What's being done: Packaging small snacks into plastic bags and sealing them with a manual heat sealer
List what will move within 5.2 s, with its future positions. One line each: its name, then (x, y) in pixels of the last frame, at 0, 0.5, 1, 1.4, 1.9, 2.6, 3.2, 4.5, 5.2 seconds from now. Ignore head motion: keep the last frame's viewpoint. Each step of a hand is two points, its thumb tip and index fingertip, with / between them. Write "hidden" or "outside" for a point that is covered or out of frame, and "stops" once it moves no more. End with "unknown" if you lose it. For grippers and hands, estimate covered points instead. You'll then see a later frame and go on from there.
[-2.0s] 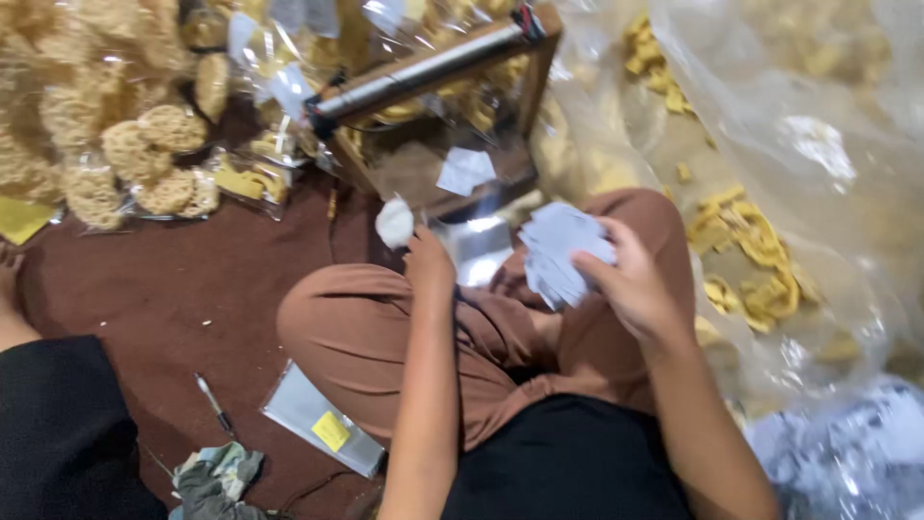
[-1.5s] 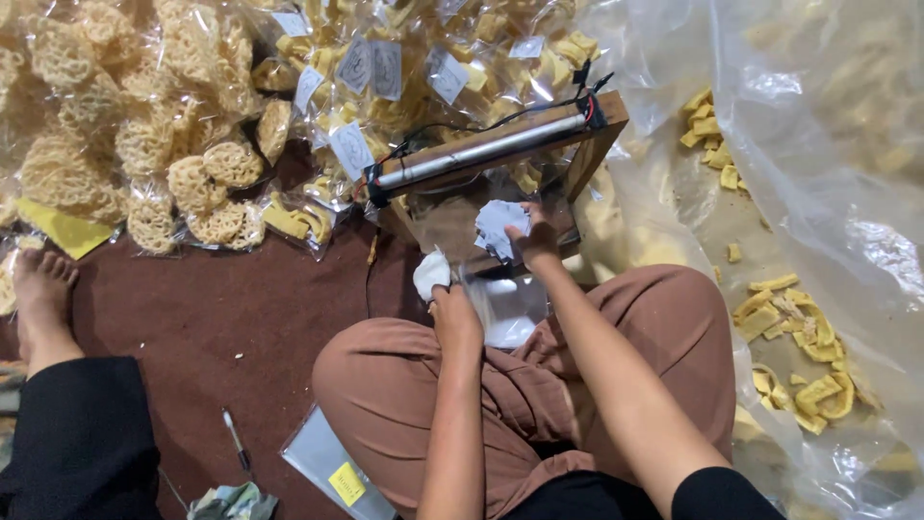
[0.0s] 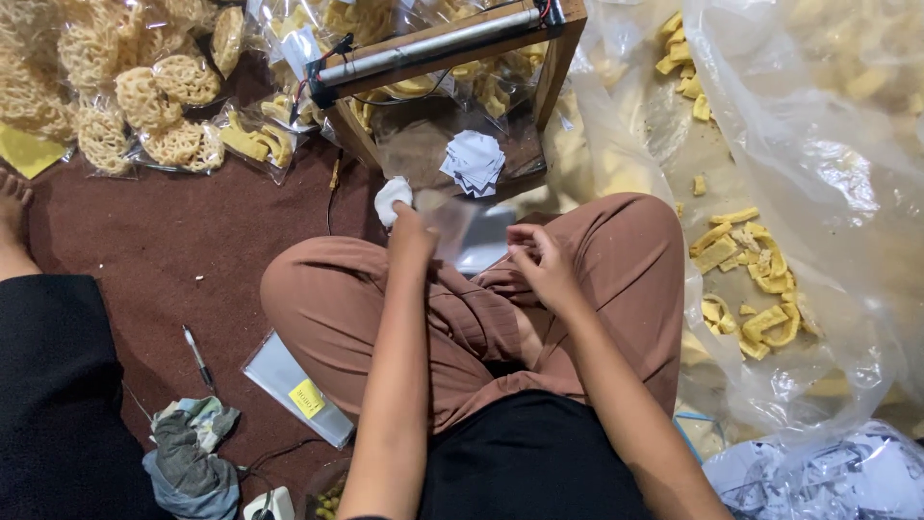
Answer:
small white lump: (393, 199) (393, 199) (393, 199) (393, 199) (373, 187) (355, 216) stops
stack of clear plastic bags: (471, 235) (544, 227) (486, 210) (478, 218) (473, 230) stops
single clear plastic bag: hidden hidden hidden hidden (524, 208) (581, 243) (462, 281) (462, 259) (439, 244)
left hand: (435, 234)/(409, 214) (568, 264)/(523, 211) (440, 211)/(427, 196) (433, 215)/(422, 200) (440, 222)/(398, 187) (490, 225)/(510, 202) (432, 239)/(424, 254) (439, 235)/(444, 227) (434, 228)/(442, 223)
right hand: (511, 254)/(508, 233) (561, 244)/(582, 216) (543, 222)/(576, 183) (550, 181)/(558, 178) (576, 184)/(580, 183) (638, 208)/(636, 213) (758, 218)/(752, 255) (723, 213)/(744, 202) (733, 257)/(763, 272)

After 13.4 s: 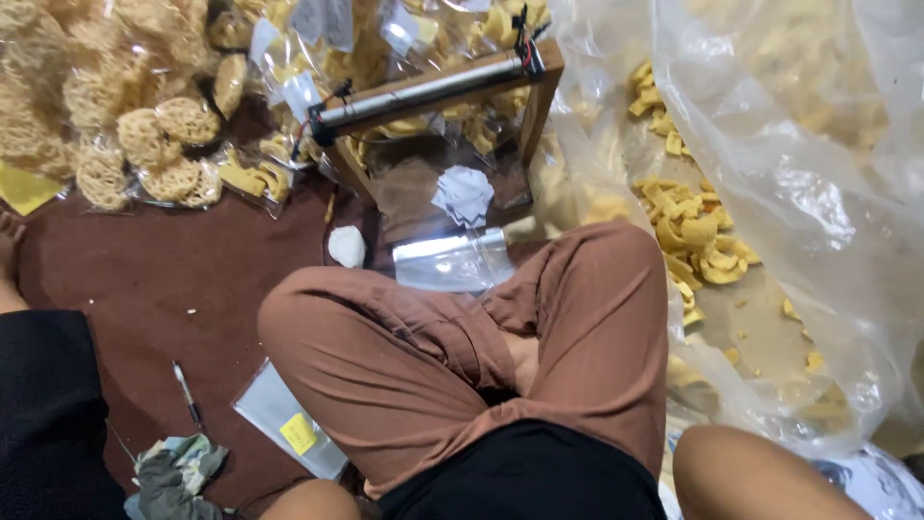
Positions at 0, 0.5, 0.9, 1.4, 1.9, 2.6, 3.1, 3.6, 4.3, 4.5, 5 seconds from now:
single clear plastic bag: hidden hidden (497, 280) (545, 285) (501, 260) (524, 241) (541, 262) (523, 292) (553, 325) (553, 311) (547, 288)
C-shaped yellow snack piece: hidden hidden hidden hidden hidden (548, 218) (535, 268) (527, 267) (536, 319) (535, 322) (534, 314)
J-shaped yellow snack piece: hidden hidden hidden hidden hidden hidden hidden (688, 254) (564, 291) (555, 281) (535, 259)
right hand: (921, 367)/outside (586, 311)/(598, 270) (531, 292)/(515, 259) (594, 251)/(593, 245) (684, 284)/(699, 263) (557, 225)/(567, 214) (547, 255)/(545, 257) (682, 262)/(687, 240) (595, 253)/(574, 243) (572, 239)/(560, 228) (579, 201)/(575, 199)

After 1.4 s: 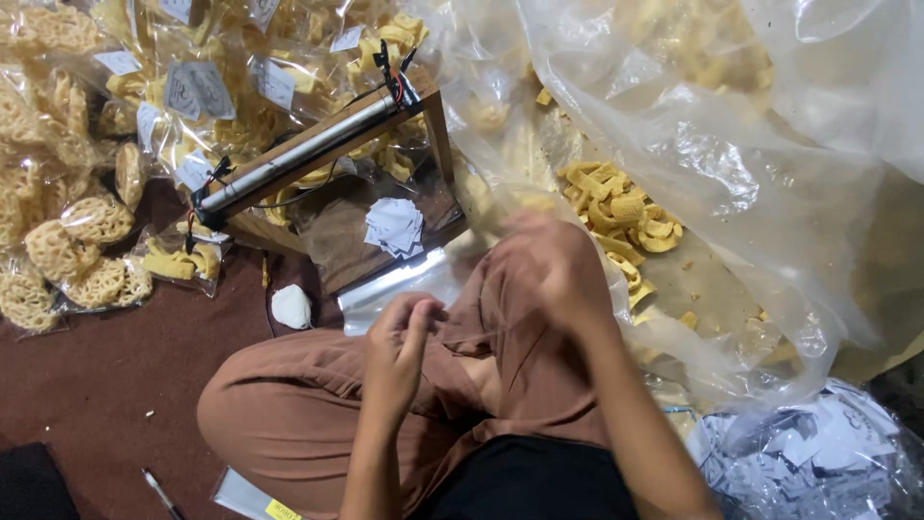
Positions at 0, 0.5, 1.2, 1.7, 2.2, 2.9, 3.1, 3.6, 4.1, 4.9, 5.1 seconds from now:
single clear plastic bag: (469, 306) (415, 296) (436, 269) (459, 284) (459, 312) (486, 345) (486, 328) (481, 302) (441, 280) (411, 275) (414, 276)
C-shaped yellow snack piece: hidden hidden (455, 239) (455, 292) (457, 286) (473, 339) (476, 340) (475, 332) (450, 308) (408, 314) (408, 313)
J-shaped yellow snack piece: hidden hidden hidden hidden (624, 222) (483, 311) (475, 301) (463, 276) (426, 256) (404, 263) (409, 263)
left hand: (427, 300)/(441, 308) (399, 291)/(389, 287) (447, 267)/(442, 225) (463, 309)/(438, 243) (457, 305)/(456, 271) (475, 361)/(488, 306) (482, 369)/(490, 316) (468, 314)/(467, 278) (441, 314)/(425, 262) (422, 342)/(390, 276) (418, 339)/(390, 278)
right hand: (513, 257)/(511, 250) (628, 252)/(637, 227) (464, 245)/(474, 229) (461, 278)/(462, 278) (622, 230)/(620, 209) (503, 266)/(480, 262) (480, 256)/(467, 248) (487, 210)/(485, 207) (602, 231)/(602, 223) (628, 259)/(628, 243) (638, 250)/(648, 235)

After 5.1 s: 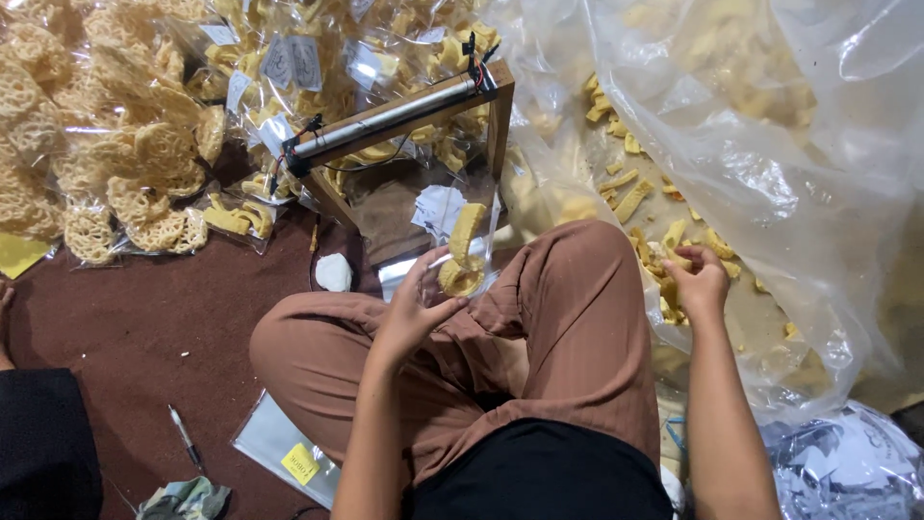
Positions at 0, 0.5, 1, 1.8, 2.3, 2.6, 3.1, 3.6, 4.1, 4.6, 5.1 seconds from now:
single clear plastic bag: (468, 246) (493, 241) (494, 274) (488, 261) (493, 261) (489, 258) (479, 248) (466, 240) (480, 240) (473, 237) (497, 247)
C-shaped yellow snack piece: (458, 279) (463, 266) (453, 269) (462, 267) (463, 271) (464, 263) (470, 260) (455, 257) (478, 259) (474, 259) (479, 271)
J-shaped yellow snack piece: (465, 233) (496, 239) (486, 269) (486, 260) (482, 267) (485, 259) (477, 246) (465, 234) (472, 230) (465, 225) (493, 255)
curved yellow snack piece: (677, 263) (559, 211) (502, 291) (500, 261) (510, 252) (499, 259) (482, 238) (470, 223) (480, 218) (472, 212) hidden
left hand: (464, 303)/(445, 245) (464, 292)/(462, 237) (452, 288)/(450, 232) (452, 288)/(438, 242) (451, 286)/(438, 245) (453, 276)/(442, 241) (488, 288)/(455, 230) (471, 268)/(445, 236) (476, 269)/(462, 242) (480, 277)/(463, 240) (473, 302)/(469, 248)
right hand: (666, 266)/(678, 252) (601, 227)/(594, 199) (532, 278)/(512, 276) (526, 267)/(513, 252) (535, 261)/(532, 242) (528, 230)/(524, 242) (497, 230)/(501, 228) (619, 184)/(622, 172) (613, 212)/(607, 200) (630, 229)/(630, 208) (520, 187)/(546, 174)

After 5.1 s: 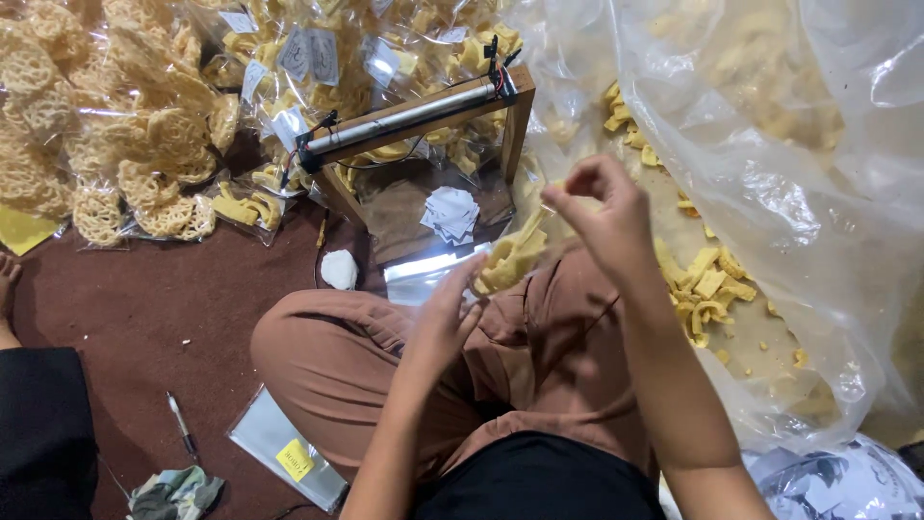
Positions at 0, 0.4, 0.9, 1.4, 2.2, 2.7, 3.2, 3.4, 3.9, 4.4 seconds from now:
single clear plastic bag: (514, 254) (495, 254) (486, 263) (478, 253) (471, 251) (472, 255) (464, 259) (479, 254) (473, 260) (475, 251)
J-shaped yellow snack piece: (510, 261) (491, 259) (484, 268) (481, 257) (473, 252) (474, 254) (465, 258) (483, 257) (474, 265) (481, 263)
long yellow snack strip: (528, 231) (504, 244) (479, 255) (466, 244) (459, 241) (459, 240) (450, 243) (467, 245) hidden hidden
short yellow snack piece: hidden hidden hidden hidden hidden hidden (671, 256) (636, 209) (477, 229) (467, 222)
left hand: (485, 308)/(485, 254) (466, 300)/(465, 253) (488, 305)/(470, 237) (481, 288)/(460, 252) (476, 286)/(458, 251) (476, 290)/(458, 252) (475, 294)/(454, 257) (486, 288)/(465, 251) (487, 289)/(466, 248) (475, 287)/(464, 269)
right hand: (543, 195)/(571, 183) (537, 213)/(521, 228) (497, 262)/(496, 255) (612, 177)/(636, 158) (660, 281)/(662, 278) (640, 261)/(658, 253) (658, 256)/(663, 247) (617, 216)/(625, 200) (462, 222)/(450, 204) (477, 249)/(470, 238)

